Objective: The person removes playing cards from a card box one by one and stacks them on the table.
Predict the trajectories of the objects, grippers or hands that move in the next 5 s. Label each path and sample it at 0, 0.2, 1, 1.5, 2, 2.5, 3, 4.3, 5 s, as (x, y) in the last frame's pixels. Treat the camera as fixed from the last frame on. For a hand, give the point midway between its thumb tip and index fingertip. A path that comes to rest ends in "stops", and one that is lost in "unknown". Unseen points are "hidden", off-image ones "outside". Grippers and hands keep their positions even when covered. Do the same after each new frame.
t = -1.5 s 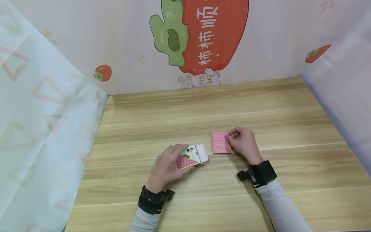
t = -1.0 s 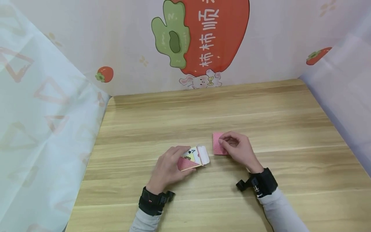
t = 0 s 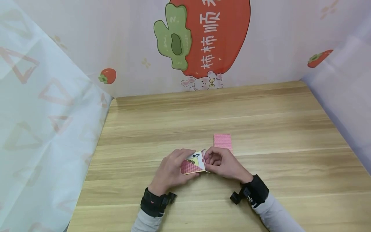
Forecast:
red-backed playing card: (204, 158) (204, 158) (210, 158) (216, 159) (215, 167) (223, 150) (223, 144) (222, 140) (222, 140)
right hand: (203, 165) (203, 165) (211, 155) (213, 154) (210, 160) (223, 147) (228, 139) (205, 157) (207, 159)

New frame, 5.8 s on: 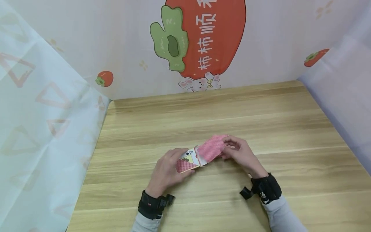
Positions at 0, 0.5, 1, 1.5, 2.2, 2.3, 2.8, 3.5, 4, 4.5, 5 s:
red-backed playing card: (211, 149) (221, 143) stops
red-backed playing card: hidden hidden hidden hidden hidden hidden hidden (202, 157) (200, 156) (203, 154) (217, 141)
right hand: (218, 147) (226, 136) (225, 137) (226, 137) (225, 137) (225, 137) (203, 159) (204, 160) (203, 161) (207, 157) (223, 143)

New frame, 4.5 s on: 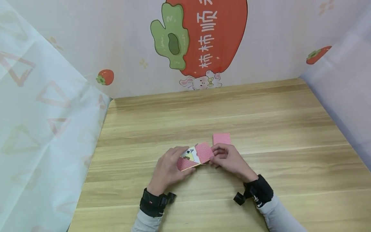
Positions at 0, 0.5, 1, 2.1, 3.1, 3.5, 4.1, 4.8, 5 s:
red-backed playing card: (204, 153) (218, 140) (224, 142) stops
right hand: (208, 156) (225, 141) (230, 135) (225, 134) (226, 135) (214, 148) (215, 146) (202, 166) (203, 167)

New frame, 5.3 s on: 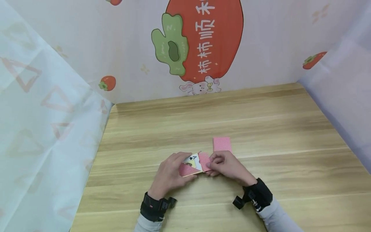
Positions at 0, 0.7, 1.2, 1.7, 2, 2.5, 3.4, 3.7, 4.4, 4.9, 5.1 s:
red-backed playing card: (205, 161) (217, 148) (223, 144) (221, 145) (222, 146) (222, 147) (222, 143) (222, 143) (222, 143) (222, 143) hidden
red-backed playing card: hidden hidden hidden hidden hidden hidden hidden hidden (204, 162) (207, 156) (211, 152)
right hand: (206, 166) (221, 145) (227, 136) (226, 138) (226, 138) (226, 139) (207, 157) (202, 168) (204, 168) (213, 157) (217, 151)

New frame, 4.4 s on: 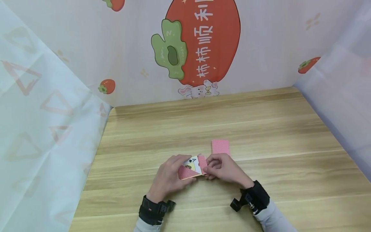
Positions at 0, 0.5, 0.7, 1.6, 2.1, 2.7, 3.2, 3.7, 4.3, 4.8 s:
red-backed playing card: (203, 164) (205, 157) (210, 153) (220, 148) (220, 148) (220, 149) (219, 146) stops
right hand: (202, 170) (211, 159) (215, 153) (223, 140) (225, 140) (225, 141) (210, 153) (200, 169) (200, 170) (211, 158)

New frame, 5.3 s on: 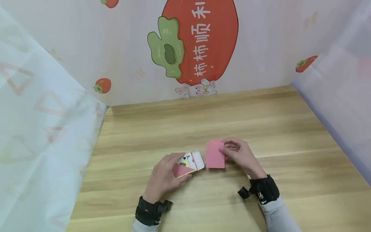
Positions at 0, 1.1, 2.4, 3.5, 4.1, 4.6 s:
red-backed playing card: (216, 154) (218, 148) stops
red-backed playing card: hidden hidden hidden (198, 165) (201, 162) (204, 158)
right hand: (218, 148) (221, 143) (216, 148) (197, 169) (202, 163) (210, 157)

